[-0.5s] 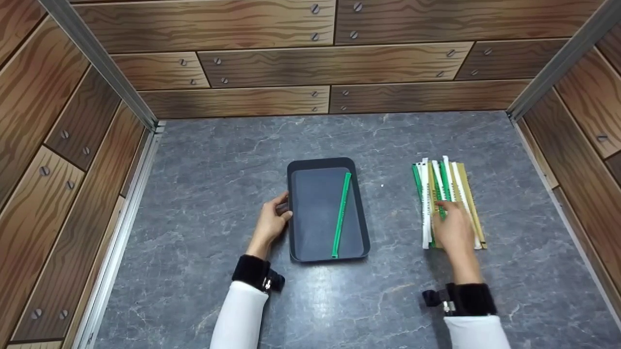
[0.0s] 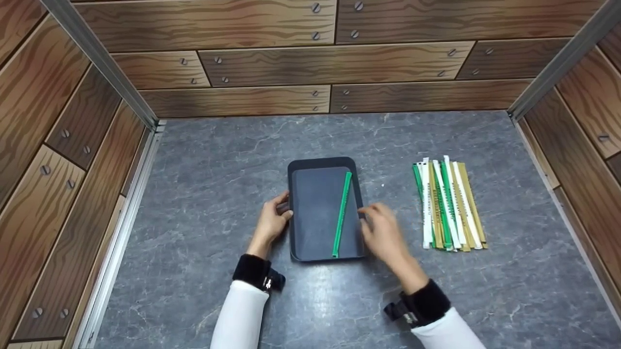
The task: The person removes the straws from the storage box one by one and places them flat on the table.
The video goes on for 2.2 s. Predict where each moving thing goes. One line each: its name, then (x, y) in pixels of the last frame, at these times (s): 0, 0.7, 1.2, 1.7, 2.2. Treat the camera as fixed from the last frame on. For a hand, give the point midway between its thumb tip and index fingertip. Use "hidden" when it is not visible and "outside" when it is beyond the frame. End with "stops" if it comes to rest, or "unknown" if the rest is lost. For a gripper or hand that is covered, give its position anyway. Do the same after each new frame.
green paper-wrapped straw: (342, 214) (342, 213) (335, 211) (332, 205) (387, 182)
right hand: (368, 219) (347, 229) (348, 231) (349, 223) (399, 207)

